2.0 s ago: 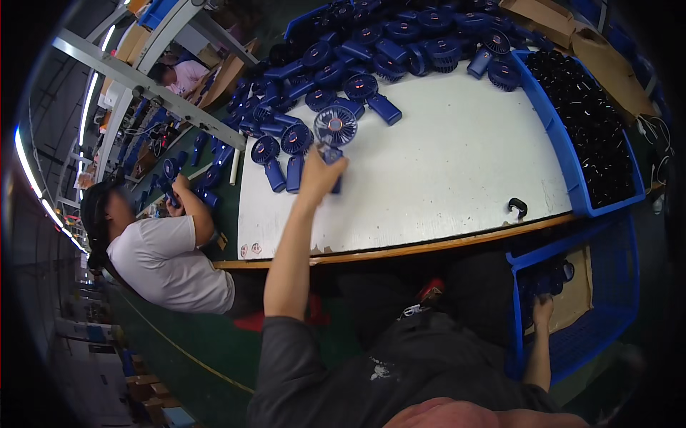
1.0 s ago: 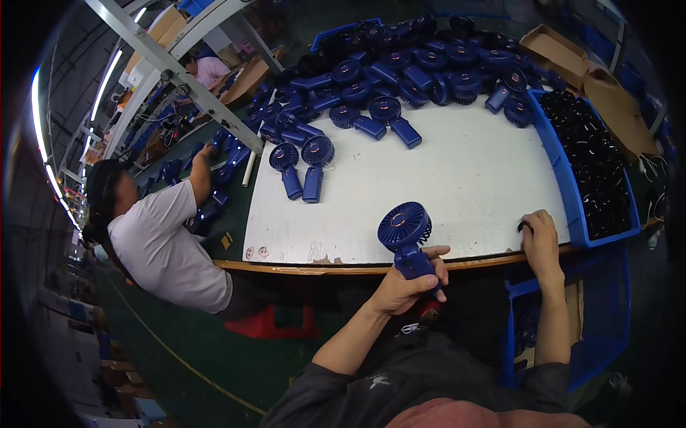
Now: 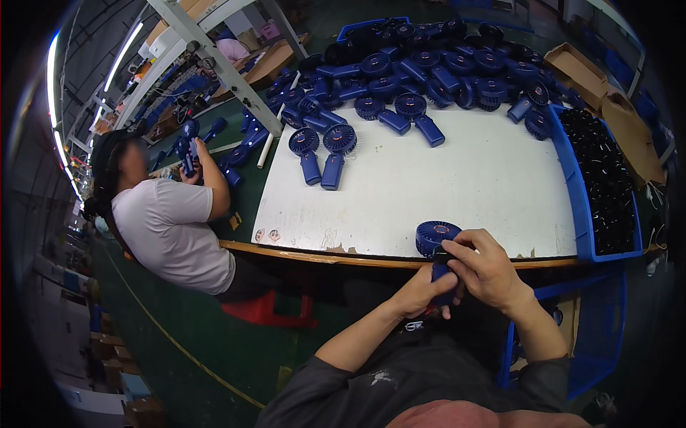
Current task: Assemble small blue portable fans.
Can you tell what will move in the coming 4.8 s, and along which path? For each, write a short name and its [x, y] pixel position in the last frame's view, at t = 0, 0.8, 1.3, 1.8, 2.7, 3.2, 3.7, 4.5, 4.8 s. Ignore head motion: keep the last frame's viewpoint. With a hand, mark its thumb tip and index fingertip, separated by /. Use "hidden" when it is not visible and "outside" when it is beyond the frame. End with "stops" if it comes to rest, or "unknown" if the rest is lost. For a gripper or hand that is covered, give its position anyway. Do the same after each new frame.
blue portable fan: [441, 257] [477, 257] [542, 323] [545, 320] [545, 320] hidden hidden hidden hidden
blue portable fan: [337, 152] [337, 152] [336, 148] [393, 209] [468, 248] [418, 238] [413, 240] stops
left hand: [454, 276]/[465, 280] [480, 281]/[464, 228] [351, 162]/[324, 144] [409, 217]/[401, 204] [468, 278]/[484, 250] [449, 282]/[452, 262] [445, 277]/[448, 259] stops
right hand: [454, 264]/[451, 246] [449, 296]/[464, 264] [528, 338]/[539, 333] [527, 315]/[530, 311] [580, 202]/[584, 188] [603, 197]/[600, 193] [602, 198]/[598, 195] [599, 189]/[603, 185] [599, 186]/[602, 180]

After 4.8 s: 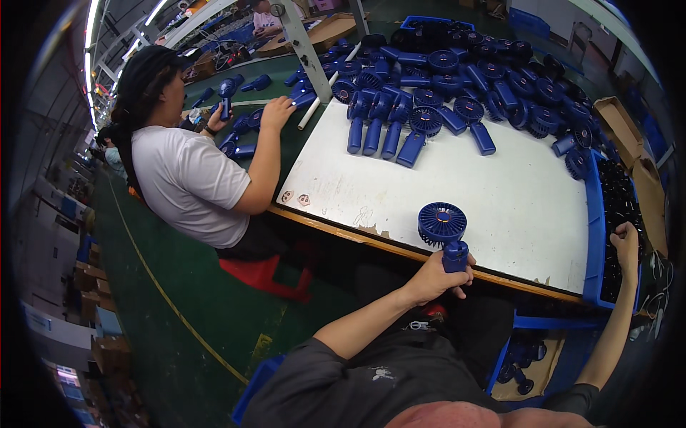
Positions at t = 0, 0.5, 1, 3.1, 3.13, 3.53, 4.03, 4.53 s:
blue portable fan: [448, 239] [463, 242] [464, 249] [526, 354] [525, 354] [519, 353] [538, 346] [538, 346]
blue portable fan: [358, 119] [358, 119] [358, 119] [358, 119] [358, 119] [353, 115] [440, 197] [486, 267]
small black plastic part: hidden [580, 237] [493, 274] hidden hidden hidden hidden hidden
left hand: [470, 277]/[473, 263] [485, 277]/[487, 263] [486, 281]/[490, 269] [378, 167]/[365, 148] [367, 158]/[351, 140] [359, 119]/[337, 119] [453, 215]/[443, 195] [480, 249]/[501, 260]
right hand: [615, 238]/[619, 233] [582, 245]/[589, 222] [496, 284]/[500, 267] [519, 363]/[527, 361] [514, 364]/[524, 362] [505, 358]/[515, 357] [495, 315]/[504, 296] [462, 303]/[476, 284]

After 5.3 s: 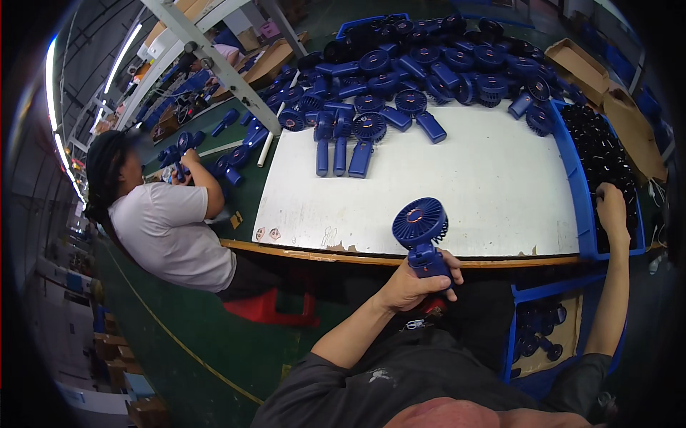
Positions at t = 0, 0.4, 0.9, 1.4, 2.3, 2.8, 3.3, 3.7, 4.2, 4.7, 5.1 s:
blue portable fan: [424, 241] [435, 238] [430, 242] [432, 242] [440, 255] [442, 253] [447, 255] [524, 267] [529, 284] [549, 322] [536, 326]
small black plastic part: hidden [538, 219] [467, 260] [464, 262] [446, 256] hidden hidden hidden hidden hidden hidden
left hand: [447, 283]/[457, 262] [468, 269]/[464, 253] [465, 272]/[462, 255] [464, 271]/[463, 258] [458, 276]/[463, 278] [439, 254]/[465, 266] [465, 278]/[458, 241] [477, 284]/[486, 273] [490, 310]/[496, 302] [463, 297]/[469, 282] [441, 287]/[445, 271]
right hand: [603, 197]/[602, 193] [550, 221]/[547, 214] [474, 268]/[471, 258] [471, 268]/[469, 256] [459, 264]/[454, 245] [455, 269]/[452, 244] [445, 286]/[456, 254] [511, 277]/[501, 248] [522, 307]/[508, 273] [542, 325]/[541, 325] [528, 334]/[534, 332]

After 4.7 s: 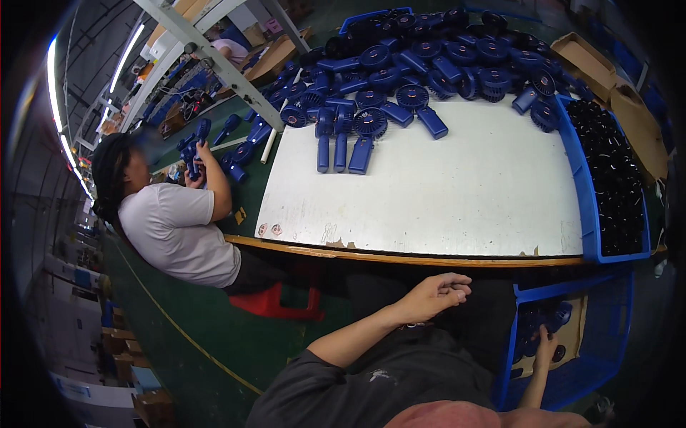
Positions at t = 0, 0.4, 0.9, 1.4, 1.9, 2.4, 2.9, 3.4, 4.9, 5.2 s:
blue portable fan: [324, 137] [324, 137] [324, 137] [324, 137] [324, 137] [324, 137] [324, 137] [325, 136] [467, 245] [446, 237]
left hand: [461, 296]/[469, 281] [439, 286]/[444, 269] [390, 261]/[393, 246] [367, 228]/[370, 218] [360, 224]/[363, 214] [340, 206]/[338, 194] [320, 139]/[306, 142] [327, 136]/[311, 139] [482, 291]/[497, 260] [467, 289]/[477, 271]
right hand: [544, 326]/[543, 327] [530, 334]/[537, 332] [528, 331]/[538, 332] [531, 333]/[539, 331] [541, 317]/[545, 314] [543, 304]/[547, 297] [534, 305]/[538, 296] [528, 302]/[532, 291] [520, 267]/[522, 248] [600, 183]/[602, 170]

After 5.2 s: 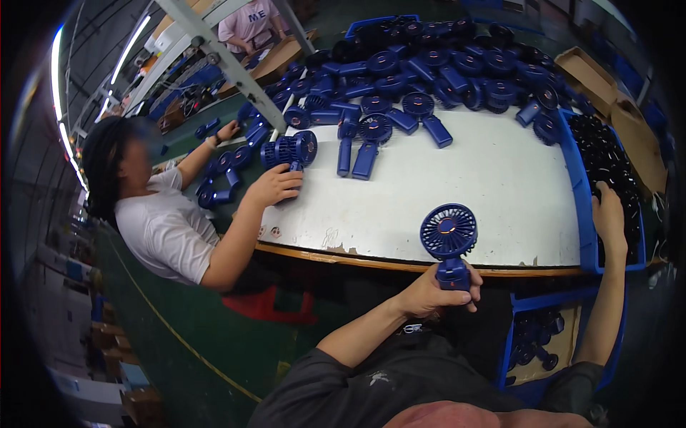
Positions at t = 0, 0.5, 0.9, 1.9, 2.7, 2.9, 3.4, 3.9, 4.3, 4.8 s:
blue portable fan: [450, 247] [433, 242] [432, 240] [440, 262] [460, 264] [463, 265] [463, 260] [458, 255] [520, 267] [569, 334]
left hand: [469, 298]/[478, 281] [457, 286]/[462, 272] [458, 280]/[460, 267] [471, 282]/[470, 266] [473, 298]/[476, 289] [469, 296]/[479, 292] [448, 269]/[481, 277] [458, 279]/[474, 266] [483, 304]/[483, 260] [457, 300]/[464, 274]
right hand: [598, 196]/[601, 184] [603, 208]/[601, 201] [612, 191]/[610, 185] [480, 271]/[481, 265] [479, 288]/[485, 259] [476, 286]/[478, 263] [470, 282]/[470, 260] [453, 301]/[471, 263] [490, 288]/[491, 271] [552, 332]/[561, 322]

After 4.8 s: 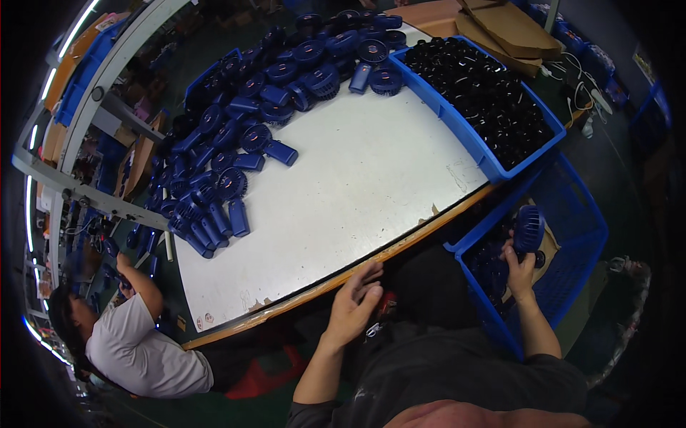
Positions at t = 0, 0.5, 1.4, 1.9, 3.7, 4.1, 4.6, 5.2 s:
blue portable fan: [525, 239] [505, 262] [495, 262] [495, 261] [452, 251] [446, 255] [468, 221] [462, 199]
right hand: [506, 249]/[509, 235] [496, 278]/[498, 277] [487, 273]/[489, 271] [486, 273]/[489, 271] [439, 273]/[432, 259] [436, 277]/[429, 263] [452, 239]/[450, 225] [448, 218]/[446, 208]

